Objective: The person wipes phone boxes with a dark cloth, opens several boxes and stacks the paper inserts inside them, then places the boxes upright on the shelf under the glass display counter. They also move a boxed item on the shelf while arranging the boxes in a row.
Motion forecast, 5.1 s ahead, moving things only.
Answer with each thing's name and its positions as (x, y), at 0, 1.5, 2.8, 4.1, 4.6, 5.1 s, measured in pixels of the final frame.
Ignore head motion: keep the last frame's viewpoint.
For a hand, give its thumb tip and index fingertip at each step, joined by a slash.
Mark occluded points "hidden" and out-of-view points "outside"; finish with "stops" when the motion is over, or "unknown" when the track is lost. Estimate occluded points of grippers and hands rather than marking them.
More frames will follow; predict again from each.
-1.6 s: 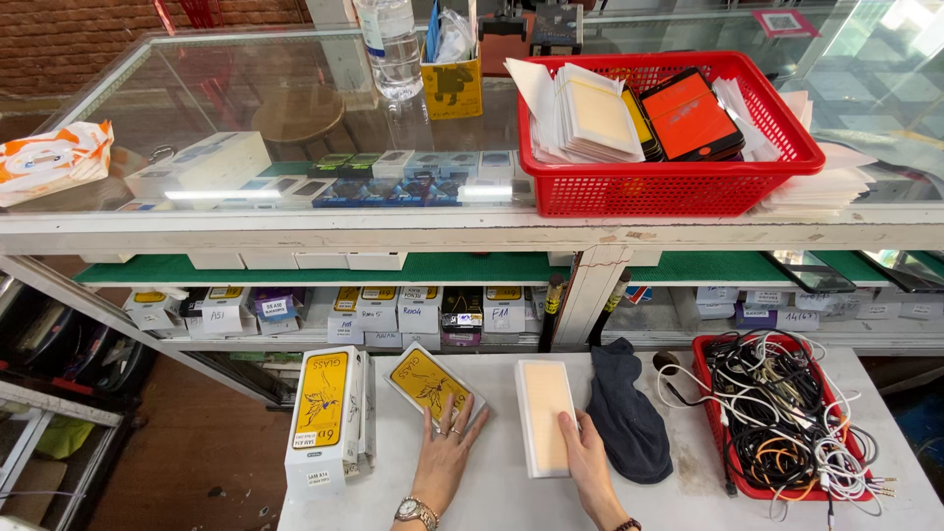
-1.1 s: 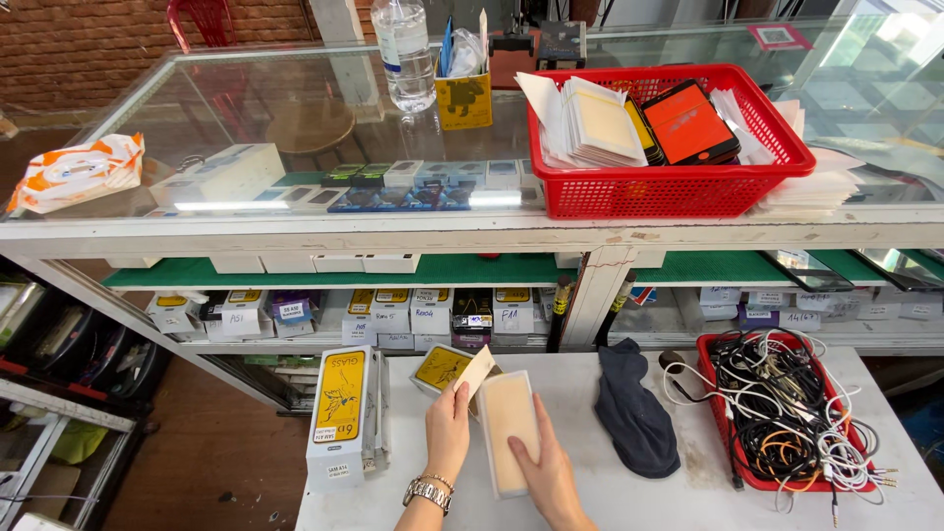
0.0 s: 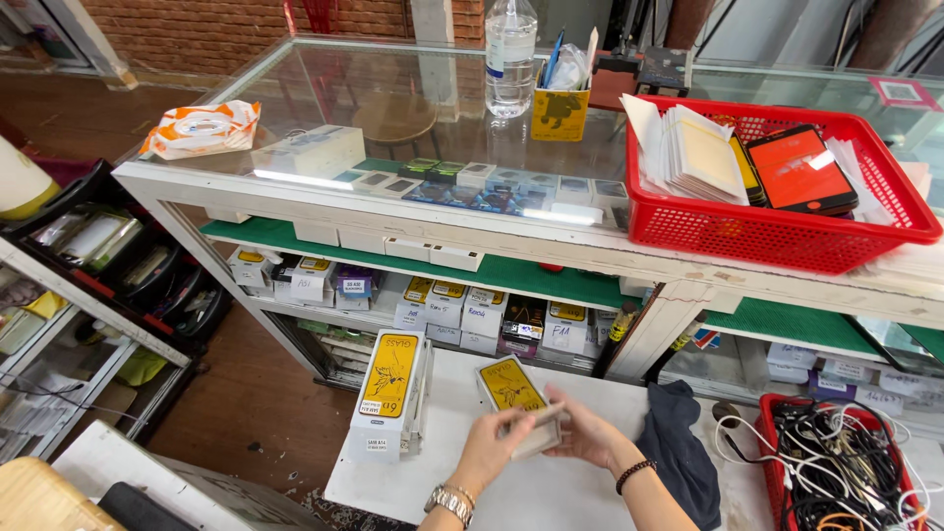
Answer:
yellow and white box marked A11: (516, 398) (403, 305) (407, 298) stops
yellow and white glass box with printed label: (386, 389) (386, 389) hidden (573, 417) (580, 400) (580, 400)
yellow and white glass box with small sticker: (419, 406) hidden hidden (573, 499) hidden hidden
left hand: (525, 416)/(529, 420) (421, 302)/(419, 294) (359, 313)/(370, 319) (566, 372)/(587, 390) (413, 333)/(420, 335) (349, 328)/(358, 332)
right hand: (551, 382)/(542, 398) (441, 337)/(459, 327) (372, 286)/(381, 298) (586, 410)/(583, 413) (479, 352)/(477, 347) (376, 286)/(388, 294)

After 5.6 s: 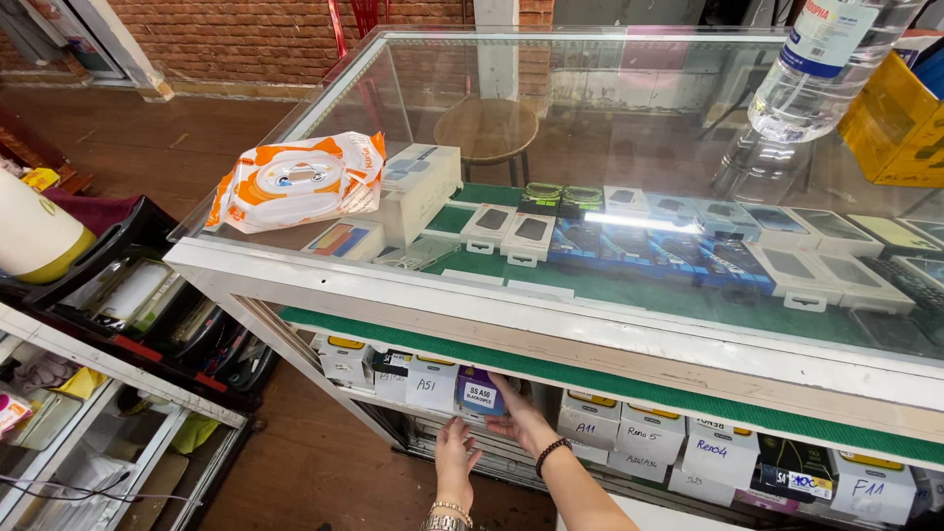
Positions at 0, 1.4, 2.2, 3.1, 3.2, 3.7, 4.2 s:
purple box labelled SS A50: (481, 392) outside outside stops
yellow and white box marked A51: (431, 382) (431, 382) (431, 382) (441, 388) (446, 395) (486, 425) outside
left hand: (457, 410)/(459, 409) outside/(711, 517) (465, 425)/(458, 424) (434, 393)/(442, 390) (433, 399)/(446, 396) (455, 389)/(484, 395) (577, 502)/(592, 480)
right hand: (484, 361)/(501, 374) outside/(819, 529) (563, 465)/(560, 442) (453, 366)/(469, 366) (451, 370)/(462, 368) (481, 412)/(473, 414) outside/(610, 496)

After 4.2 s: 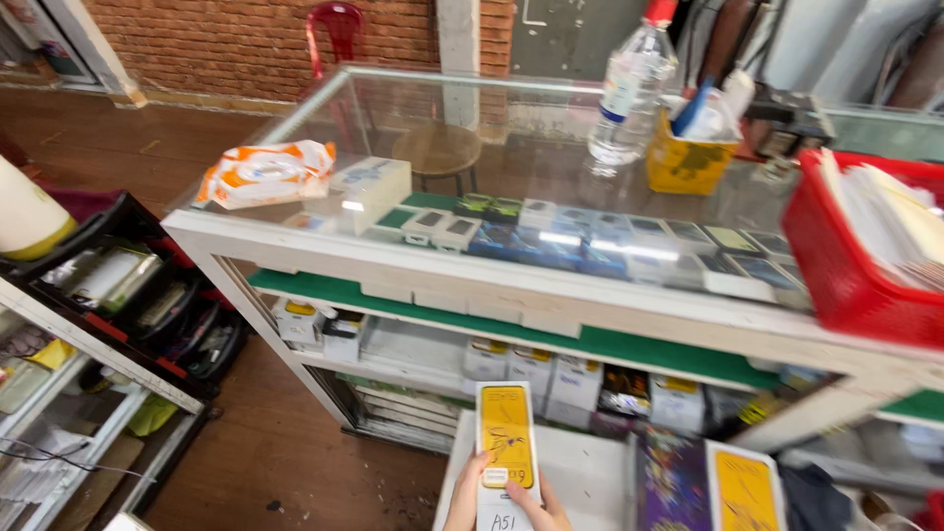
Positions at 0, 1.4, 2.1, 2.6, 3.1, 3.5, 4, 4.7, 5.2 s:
yellow and white glass box with printed label: (745, 491) outside (760, 520) outside outside outside outside outside outside
yellow and white box marked A51: (506, 454) (611, 514) stops
thick stack of cream paper inserts with yellow tabs: hidden hidden hidden hidden hidden outside outside outside (760, 505)
left hand: (484, 440)/(500, 427) (672, 504)/(667, 451) (604, 480)/(583, 439) (651, 444)/(644, 435) (794, 498)/(722, 437) (699, 460)/(638, 432) (615, 428)/(576, 415) (683, 474)/(638, 418) (728, 470)/(686, 438)
right hand: (501, 471)/(515, 441) (704, 514)/(702, 522) (675, 473)/(662, 471) (732, 488)/(703, 444) (817, 494)/(728, 465) (752, 517)/(700, 487) (760, 515)/(718, 490) outside (777, 521)/(759, 488)

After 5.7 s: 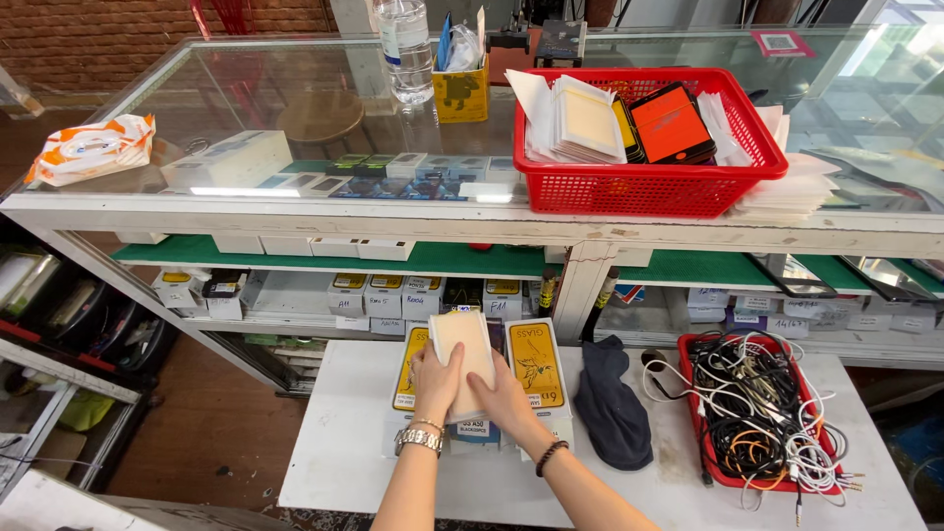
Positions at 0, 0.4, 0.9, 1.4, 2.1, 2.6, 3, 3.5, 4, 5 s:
yellow and white glass box with printed label: (535, 376) (526, 372) (608, 351) (589, 351) (608, 390) (658, 377) (612, 367) (590, 305) (590, 345) (568, 371)
dark cloth: (612, 403) (612, 403) (615, 406) (604, 363) (597, 359) (620, 355) (613, 354) (587, 357) (633, 334) (662, 432)
left hand: (465, 348)/(435, 339) (460, 346)/(418, 322) (557, 369)/(541, 363) (543, 356)/(549, 363) (552, 387)/(534, 345) (560, 404)/(550, 351) (551, 383)/(539, 346) (562, 335)/(534, 322) (562, 349)/(564, 349) (478, 361)/(451, 343)
right hand: (468, 378)/(486, 349) (517, 413)/(546, 352) (571, 392)/(594, 352) (582, 382)/(598, 354) (570, 358)/(574, 333) (610, 300)/(593, 305) (637, 309)/(596, 306) (583, 339)/(568, 340) (599, 352)/(609, 336) (570, 383)/(578, 364)

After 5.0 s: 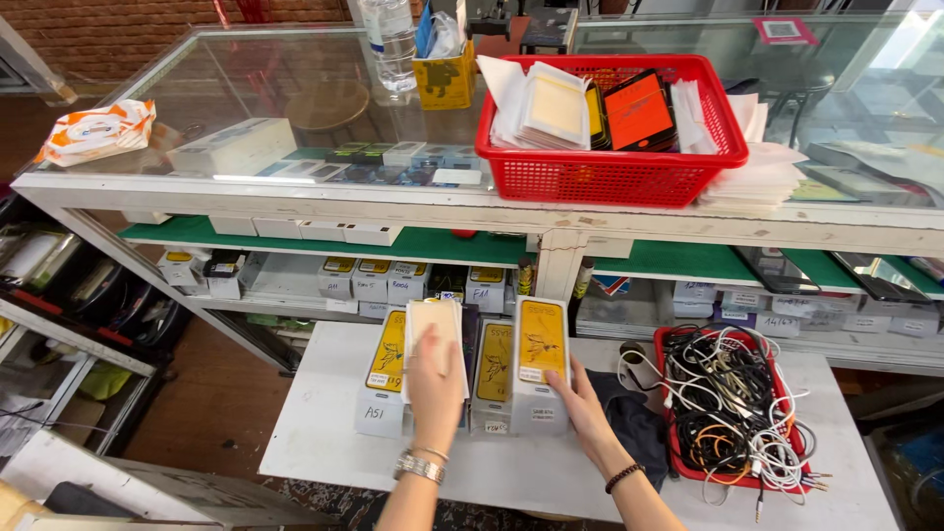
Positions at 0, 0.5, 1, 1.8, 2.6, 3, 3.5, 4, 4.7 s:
yellow and white glass box with printed label: (541, 358) (561, 377) stops
thick stack of cream paper inserts with yellow tabs: (435, 350) (446, 353) (450, 353) (449, 322) (495, 357) (522, 358) (507, 361) (521, 356) (511, 359)
left hand: (456, 346)/(433, 327) (444, 349)/(412, 337) (442, 349)/(428, 339) (441, 331)/(430, 311) (480, 355)/(489, 341) (482, 350)/(494, 345) (478, 342)/(487, 333) (479, 342)/(483, 335) (473, 332)/(479, 327)
right hand: (551, 372)/(564, 354) (573, 380)/(583, 372) (470, 350)/(477, 344) (457, 332)/(461, 304) (540, 355)/(538, 334) (558, 359)/(553, 345) (552, 363)/(546, 346) (562, 358)/(553, 348) (554, 360)/(542, 351)

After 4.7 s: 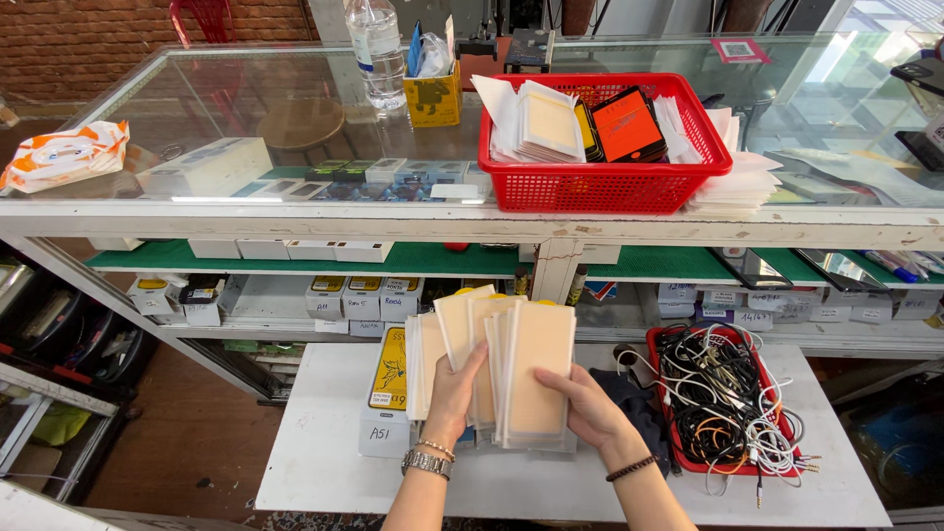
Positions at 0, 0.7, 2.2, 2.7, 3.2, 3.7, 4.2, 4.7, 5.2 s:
yellow and white glass box with printed label: (556, 385) (556, 385) (556, 385) (556, 385) (556, 385) (556, 385) (540, 381) (555, 361) (565, 360)
thick stack of cream paper inserts with yellow tabs: (512, 369) (510, 355) (550, 394) (561, 363) (557, 396) (577, 397) (619, 415) (637, 411) (654, 369)
left hand: (471, 345)/(475, 340) (496, 358)/(498, 333) (579, 368)/(557, 341) (515, 347)/(520, 340) (537, 348)/(538, 342) (561, 367)/(560, 356) (517, 444)/(559, 413) (552, 384)/(548, 375) (553, 349)/(542, 357)
right hand: (552, 368)/(538, 360) (514, 366)/(525, 332) (566, 343)/(562, 323) (596, 366)/(605, 366) (570, 390)/(569, 374) (585, 400)/(577, 385) (627, 414)/(622, 401) (639, 412)/(641, 397) (652, 377)/(653, 363)

